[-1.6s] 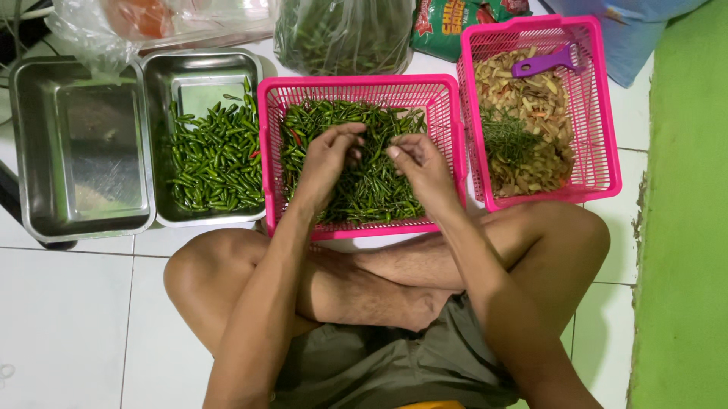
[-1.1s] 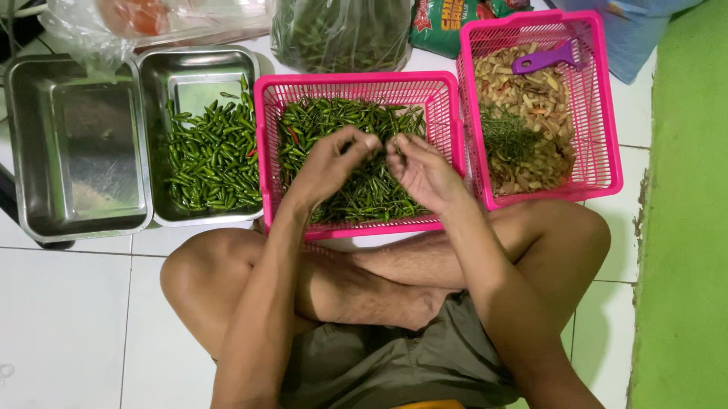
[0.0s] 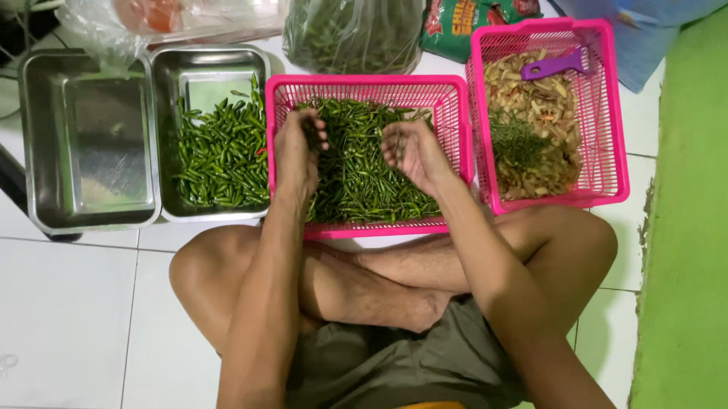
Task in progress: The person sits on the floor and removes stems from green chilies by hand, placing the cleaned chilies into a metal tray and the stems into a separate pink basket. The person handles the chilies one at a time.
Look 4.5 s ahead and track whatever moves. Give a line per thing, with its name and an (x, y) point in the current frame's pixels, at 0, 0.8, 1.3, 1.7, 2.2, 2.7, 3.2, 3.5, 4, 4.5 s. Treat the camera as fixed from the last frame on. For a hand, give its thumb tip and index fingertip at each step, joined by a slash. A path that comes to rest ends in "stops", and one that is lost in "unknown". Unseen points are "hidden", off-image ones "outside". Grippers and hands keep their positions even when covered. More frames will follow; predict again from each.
handful of green chilies: (311, 133) (341, 144) (298, 140) (298, 135) (298, 128) (298, 121) (316, 140) (328, 152) (347, 173) hidden
bunch of chili stems: hidden hidden hidden hidden hidden hidden hidden hidden (416, 164) (446, 151)
left hand: (305, 110)/(313, 114) (348, 112)/(355, 127) (289, 115)/(303, 121) (311, 145)/(323, 149) (356, 145)/(356, 137) (293, 94)/(306, 101) (333, 127)/(344, 128) (369, 161)/(373, 151) (365, 147)/(375, 157) (253, 127)/(226, 117)
right hand: (398, 126)/(385, 129) (382, 127)/(375, 134) (343, 174)/(344, 173) (346, 172)/(358, 154) (359, 154)/(361, 156) (348, 155)/(335, 160) (340, 170)/(342, 170) (382, 156)/(377, 155) (421, 144)/(413, 142) (453, 132)/(437, 129)

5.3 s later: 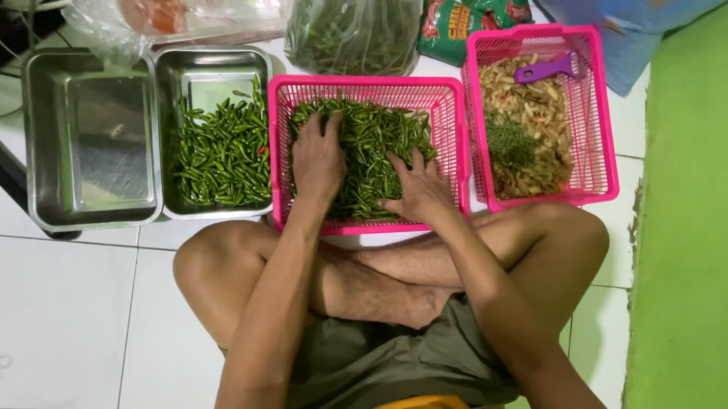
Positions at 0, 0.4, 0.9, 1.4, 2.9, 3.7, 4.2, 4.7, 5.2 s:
left hand: (337, 145)/(335, 117) (339, 135)/(343, 117) (335, 123)/(343, 112) (337, 124)/(348, 115) (393, 150)/(391, 153) (337, 119)/(351, 136) (398, 158)/(393, 150) (395, 161)/(392, 161) (400, 154)/(404, 163)
right hand: (379, 204)/(389, 151) (383, 205)/(392, 159) (394, 156)/(402, 124) (399, 163)/(396, 157) (403, 159)/(401, 159) (388, 147)/(401, 140) (399, 146)/(402, 152) (397, 147)/(395, 144) (411, 149)/(402, 145)

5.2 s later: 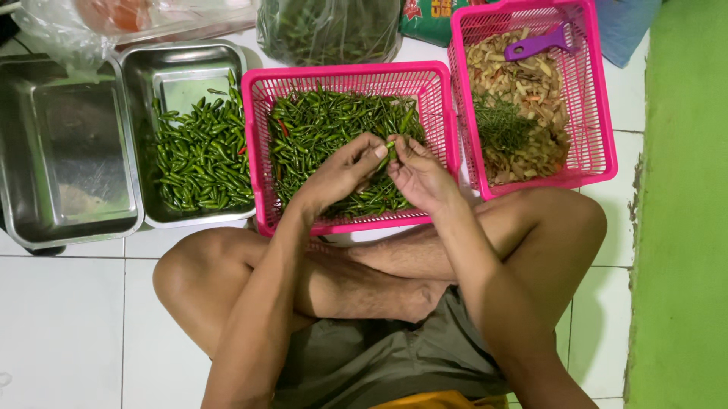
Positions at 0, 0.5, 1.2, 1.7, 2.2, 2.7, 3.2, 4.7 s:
handful of green chilies: hidden hidden hidden (357, 166) (358, 155) (359, 144) (335, 145) hidden
left hand: (384, 152)/(388, 160) (365, 133)/(370, 138) (371, 136)/(375, 141) (366, 132)/(371, 139) (368, 137)/(373, 153) (378, 140)/(370, 147) (335, 124)/(341, 132) (342, 131)/(354, 128)
right hand: (396, 143)/(388, 140) (382, 144)/(388, 142) (381, 146)/(386, 143) (388, 143)/(388, 138) (392, 139)/(391, 141) (377, 161)/(375, 159) (454, 120)/(447, 118) (392, 145)/(395, 135)

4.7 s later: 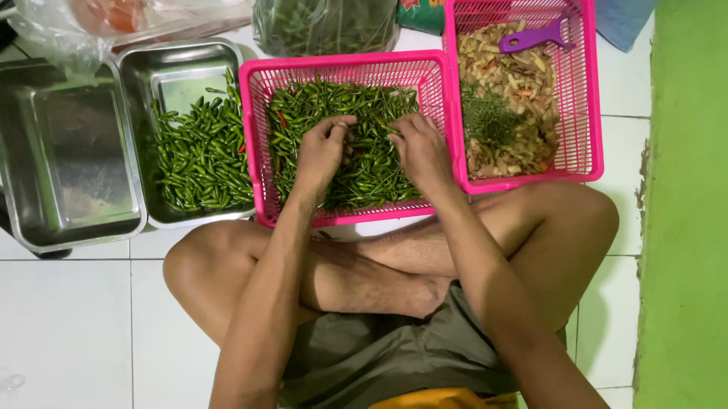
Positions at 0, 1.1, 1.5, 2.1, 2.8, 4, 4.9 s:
left hand: (341, 127)/(353, 123) (338, 111)/(345, 125) (386, 133)/(382, 131) (372, 123)/(373, 127) (346, 119)/(357, 116) (387, 132)/(384, 129) (359, 129)/(362, 136)
right hand: (392, 140)/(394, 130) (382, 143)/(383, 134) (394, 122)/(392, 124) (390, 137)/(400, 113) (393, 170)/(392, 161) (389, 145)/(389, 146) (392, 146)/(395, 137)

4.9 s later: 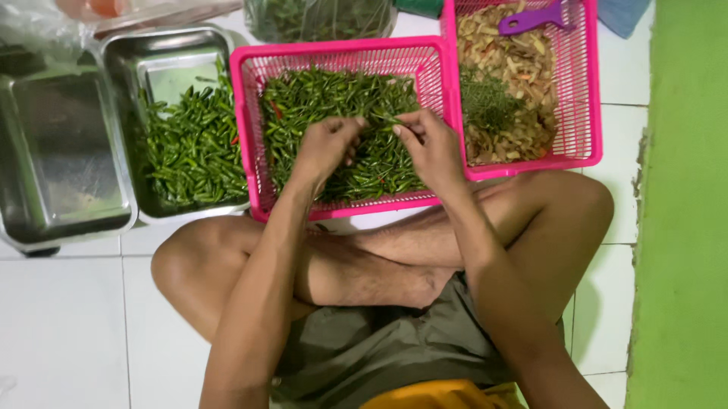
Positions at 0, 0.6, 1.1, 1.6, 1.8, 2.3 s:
handful of green chilies: hidden hidden (308, 116) (330, 110) (299, 108) (324, 107)
left hand: (357, 117)/(360, 125) (375, 132)/(373, 128) (306, 91)/(318, 94) (354, 104)/(353, 106) (305, 81)/(309, 82) (349, 96)/(344, 95)
right hand: (391, 135)/(393, 125) (381, 124)/(383, 125) (374, 138)/(374, 135) (386, 96)/(378, 102) (343, 119)/(349, 108) (362, 104)/(357, 99)

